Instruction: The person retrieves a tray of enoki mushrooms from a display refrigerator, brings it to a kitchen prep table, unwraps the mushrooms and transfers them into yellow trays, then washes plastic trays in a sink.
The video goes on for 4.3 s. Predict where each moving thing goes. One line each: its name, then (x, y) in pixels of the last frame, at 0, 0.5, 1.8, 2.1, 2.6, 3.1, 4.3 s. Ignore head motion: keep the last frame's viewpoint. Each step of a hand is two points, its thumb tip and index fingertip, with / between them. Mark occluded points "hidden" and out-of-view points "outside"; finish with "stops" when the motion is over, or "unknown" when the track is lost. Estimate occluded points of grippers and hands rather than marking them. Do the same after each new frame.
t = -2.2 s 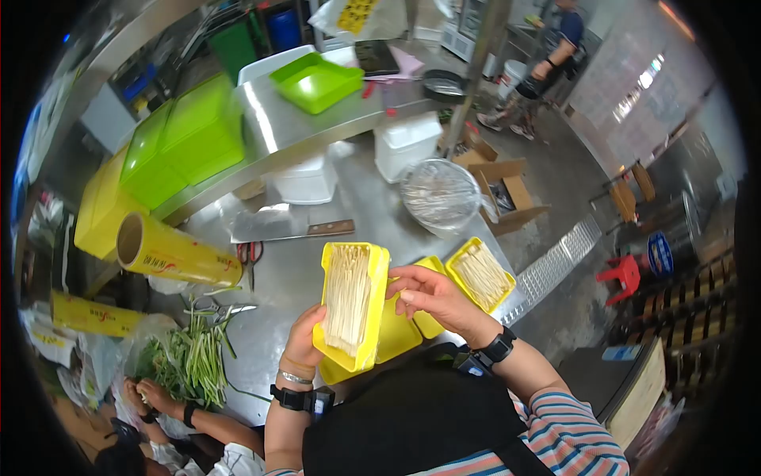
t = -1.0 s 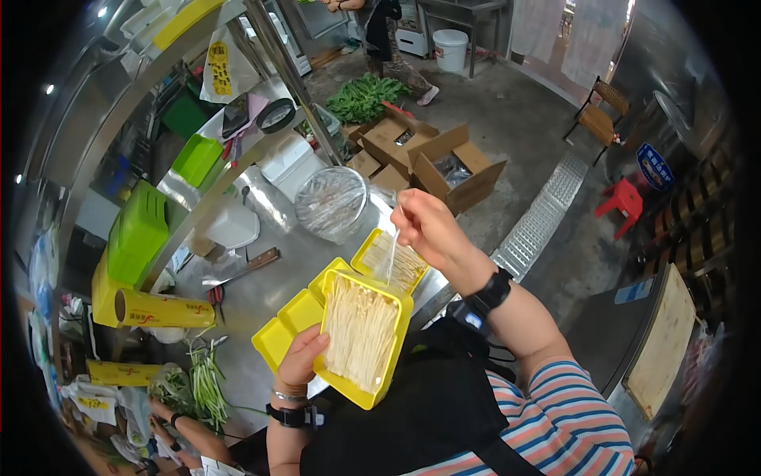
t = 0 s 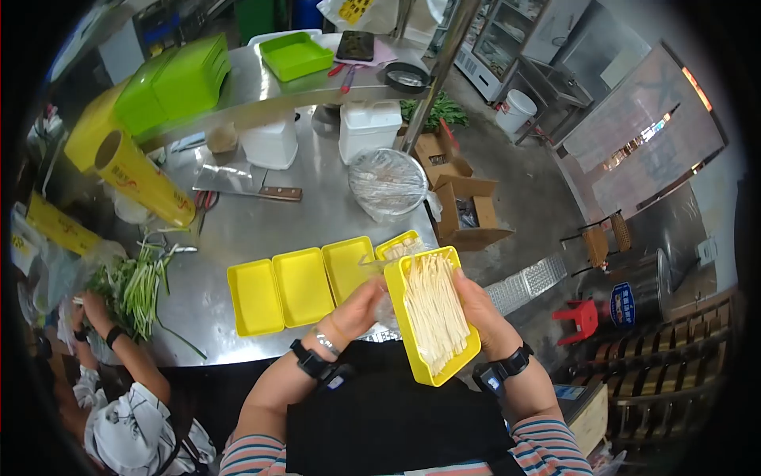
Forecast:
large yellow plastic tray: (433, 315) (419, 308) (447, 245) (457, 243) (459, 289) (447, 323) (406, 310)
bunch of enoki mushrooms: (434, 312) (418, 306) (448, 244) (457, 241) (459, 289) (444, 322) (405, 308)
clear plastic wrap: (383, 292) (366, 309) (408, 269) (402, 271) (417, 335) (395, 301) (398, 317)
left hand: (375, 270)/(401, 271) (366, 275)/(385, 287) (400, 279)/(406, 274) (388, 274)/(382, 273) (334, 268)/(361, 272) (381, 260)/(404, 259) (379, 260)/(389, 272)
right hand: (449, 274)/(429, 276) (449, 272)/(430, 272) (460, 253)/(452, 237) (478, 252)/(466, 236) (489, 275)/(464, 258) (468, 283)/(448, 270) (427, 281)/(429, 251)

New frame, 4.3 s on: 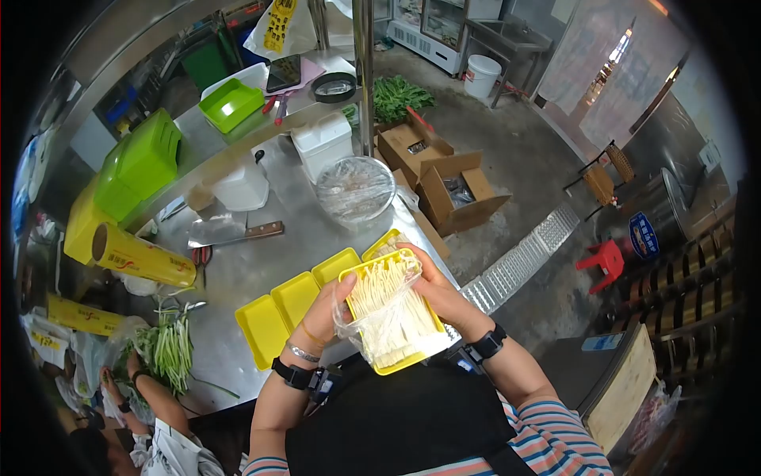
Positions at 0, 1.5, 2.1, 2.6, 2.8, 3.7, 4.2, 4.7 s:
large yellow plastic tray: (392, 311) (358, 321) (349, 248) (344, 279) (339, 280) (384, 324) (400, 330) (400, 337)
bunch of enoki mushrooms: (391, 309) (356, 322) (346, 248) (342, 280) (337, 279) (374, 325) (388, 328) (390, 336)
clear plastic wrap: (386, 319) (404, 319) (377, 302) (297, 327) (320, 340) (349, 377) (357, 378) hidden
left hand: (348, 272)/(365, 279) (326, 273)/(340, 282) (355, 300)/(362, 283) (283, 308)/(293, 300) (301, 312)/(315, 302) (351, 343)/(363, 327) (367, 349)/(378, 331) (375, 354)/(382, 338)
right hand: (407, 277)/(403, 247) (390, 293)/(382, 287) (395, 249)/(380, 243) (384, 267)/(375, 266) (379, 271)/(371, 268) (385, 349)/(376, 299) (396, 344)/(391, 307) (393, 342)/(395, 325)

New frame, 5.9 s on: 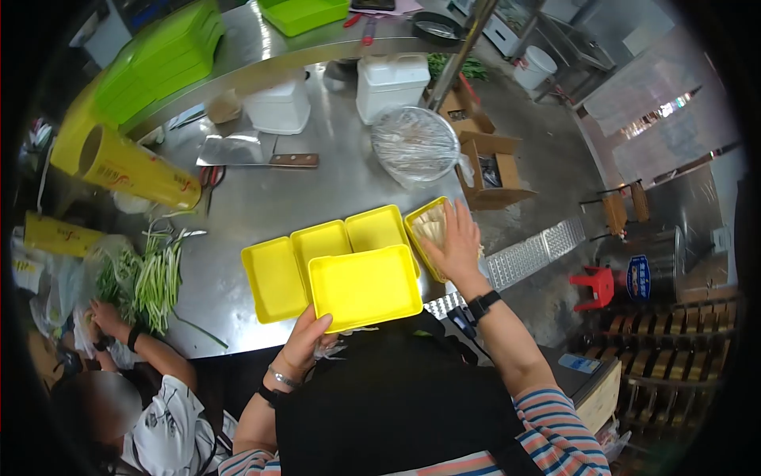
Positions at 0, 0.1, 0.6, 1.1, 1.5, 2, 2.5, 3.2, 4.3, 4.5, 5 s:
large yellow plastic tray: (365, 288) (365, 286) (341, 315) (293, 307) (284, 293) (262, 292) (290, 359) (435, 341) (631, 243) (636, 220) (633, 134)
clear plastic wrap: (328, 349) (331, 348) (306, 362) (275, 355) (265, 348) (252, 358) (307, 417) (414, 393) (605, 212) (615, 182) (628, 131)
small yellow plastic tray: (378, 231) (378, 231) (378, 231) (385, 241) (389, 230) (362, 207) (353, 207) (531, 293) (649, 237) (653, 216) (641, 133)
left hand: (331, 314)/(342, 300) (330, 313)/(342, 300) (298, 327)/(313, 320) (252, 322)/(270, 317) (242, 315)/(261, 304) (230, 328)/(244, 308) (265, 398)/(281, 378) (399, 364)/(406, 350) (605, 204)/(602, 203) (615, 177)/(615, 175) (630, 127)/(628, 126)
right hand: (429, 237)/(445, 202) (428, 239)/(439, 207) (421, 288)/(419, 294) (409, 269)/(398, 277) (417, 257)/(403, 265) (394, 235)/(382, 247) (390, 230)/(381, 243) (538, 317)/(522, 317) (647, 254)/(640, 248) (651, 232)/(644, 228) (645, 146)/(640, 143)

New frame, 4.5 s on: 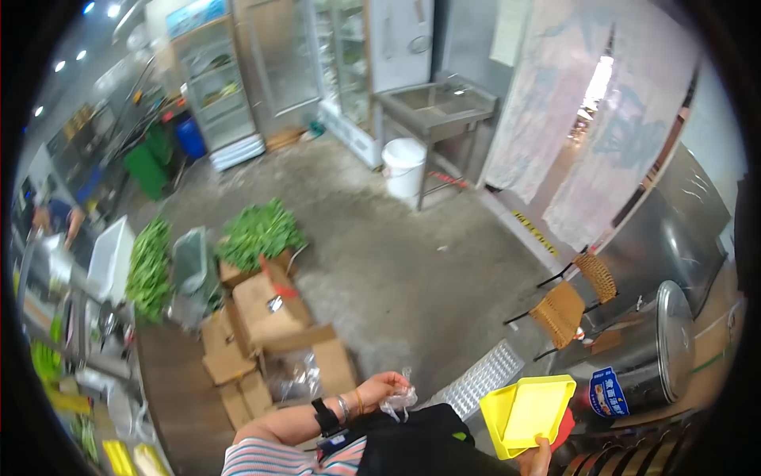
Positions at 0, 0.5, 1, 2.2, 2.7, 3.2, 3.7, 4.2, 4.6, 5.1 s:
large yellow plastic tray: (502, 421) (507, 222) (456, 127) (437, 104) (434, 110) (431, 106) (430, 111) (432, 114) (429, 109) (430, 105)
clear plastic wrap: (400, 400) (476, 238) (460, 142) (451, 108) (451, 113) (448, 110) (449, 113) (452, 114) (448, 109) (448, 106)
small yellow plastic tray: (537, 413) (526, 207) (463, 121) (449, 99) (448, 103) (437, 96) (430, 103) (391, 108) (385, 116) (391, 103)
left hand: (403, 388)/(407, 381) (482, 224)/(483, 220) (459, 125)/(459, 131) (438, 103)/(439, 107) (436, 108)/(438, 112) (434, 105)/(434, 109) (434, 109)/(433, 113) (438, 111)/(434, 118) (435, 105)/(431, 113) (436, 102)/(431, 109)
right hand: (538, 437)/(532, 421) (541, 227)/(532, 225) (478, 132)/(471, 136) (456, 95)/(456, 94) (456, 103)/(453, 105) (445, 97)/(444, 98) (437, 105)/(436, 102) (400, 107)/(398, 109) (397, 114)/(396, 118) (400, 96)/(400, 106)

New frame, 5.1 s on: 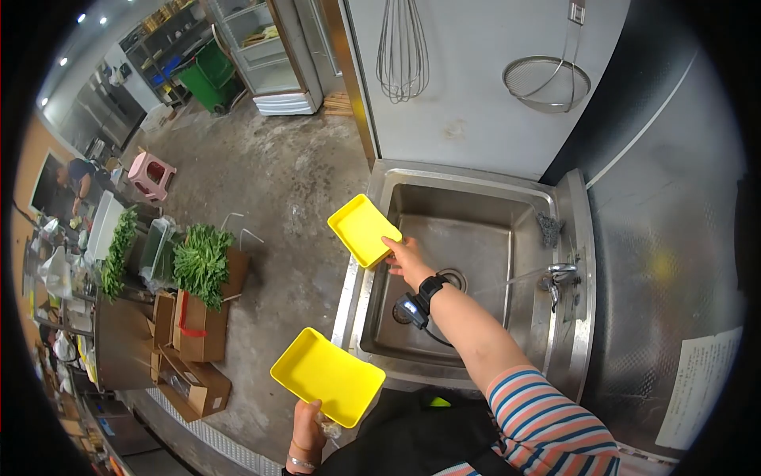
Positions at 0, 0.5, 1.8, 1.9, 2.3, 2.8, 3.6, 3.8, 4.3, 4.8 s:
large yellow plastic tray: (327, 377) (340, 363) (499, 265) (494, 262) (474, 301) (453, 339) (450, 352) stops
clear plastic wrap: (329, 430) (337, 416) (369, 416) (370, 419) (369, 415) (380, 411) (400, 404) (399, 404) (400, 407) (404, 407)
left hand: (315, 399)/(325, 382) (327, 382)/(338, 368) (374, 379)/(379, 377) (375, 381)/(381, 377) (373, 379)/(378, 376) (398, 354)/(402, 343) (402, 359)/(414, 363) (400, 359)/(411, 364) (404, 363)/(413, 362) (411, 361)/(419, 363)
right hand: (382, 234)/(398, 235) (403, 256)/(406, 252) (517, 278)/(515, 273) (513, 275)/(510, 269) (463, 312)/(448, 316) (478, 315)/(470, 305) (483, 322)/(478, 317) (488, 322)/(477, 315) (484, 336)/(472, 327) (481, 335)/(473, 328)

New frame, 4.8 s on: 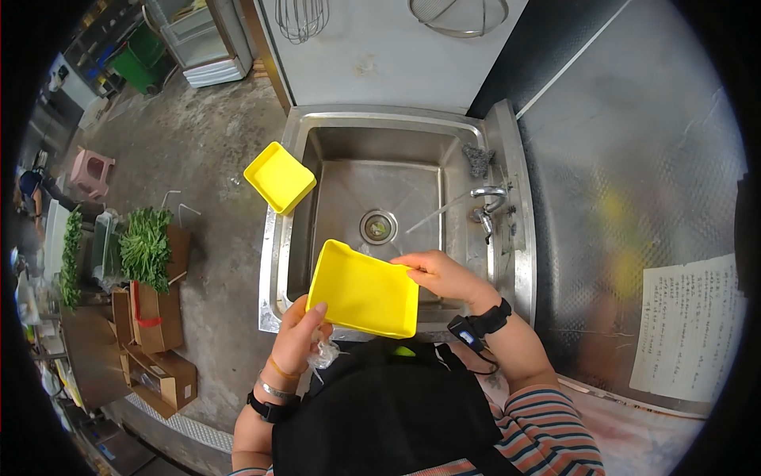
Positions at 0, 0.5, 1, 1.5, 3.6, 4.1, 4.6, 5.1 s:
large yellow plastic tray: (363, 290) (390, 249) (424, 201) (418, 210) (327, 281) (322, 294) (282, 316) (245, 328)
clear plastic wrap: (323, 352) (350, 290) (394, 226) (390, 228) (303, 342) (302, 356) hidden hidden
left hand: (321, 299)/(334, 302) (363, 235)/(368, 246) (408, 181)/(403, 195) (405, 184)/(397, 199) (290, 307)/(301, 306) (293, 323)/(300, 319) (250, 326)/(248, 317) (228, 351)/(213, 341)
right hand: (403, 269)/(394, 262) (423, 236)/(418, 235) (452, 201)/(447, 198) (442, 209)/(439, 207) (419, 247)/(422, 234) (333, 269)/(337, 252) (389, 233)/(387, 231) (308, 176)/(310, 175)

